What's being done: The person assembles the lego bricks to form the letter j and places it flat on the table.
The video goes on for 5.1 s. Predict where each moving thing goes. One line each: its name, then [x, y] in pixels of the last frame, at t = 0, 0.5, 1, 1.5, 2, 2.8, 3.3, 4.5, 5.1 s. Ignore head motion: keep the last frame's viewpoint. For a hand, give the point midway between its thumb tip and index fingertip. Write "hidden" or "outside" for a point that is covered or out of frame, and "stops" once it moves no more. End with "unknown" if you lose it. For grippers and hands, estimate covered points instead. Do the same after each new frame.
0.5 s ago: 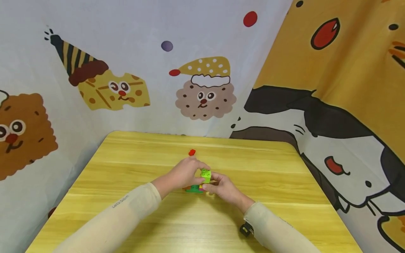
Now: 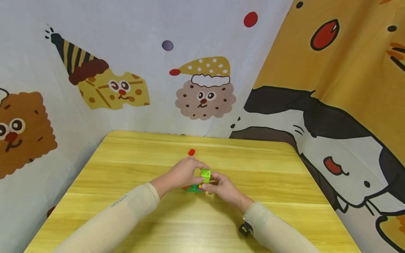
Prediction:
multicolored lego J assembly: [202, 183] [201, 183] [201, 184] [201, 184] [201, 184] [201, 184] [202, 187] [199, 195] [198, 193]
left hand: [208, 176] [191, 175] [188, 185] [188, 186] [189, 189] [190, 190] [190, 195] [196, 210] [193, 207]
right hand: [202, 183] [202, 182] [202, 182] [202, 183] [205, 177] [206, 175] [206, 179] [201, 187] [201, 188]

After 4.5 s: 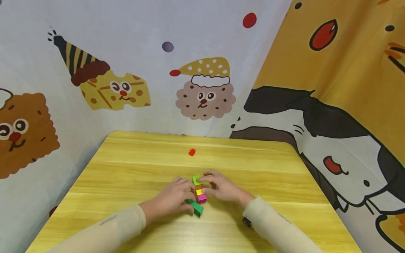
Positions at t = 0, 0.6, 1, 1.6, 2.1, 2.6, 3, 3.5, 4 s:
left hand: [196, 209] [193, 206] [192, 205] [195, 201] [195, 197] [197, 198] [173, 170] [167, 180] [170, 182]
right hand: [201, 186] [202, 187] [197, 179] [198, 189] [199, 188] [201, 186] [216, 169] [207, 155] [194, 154]

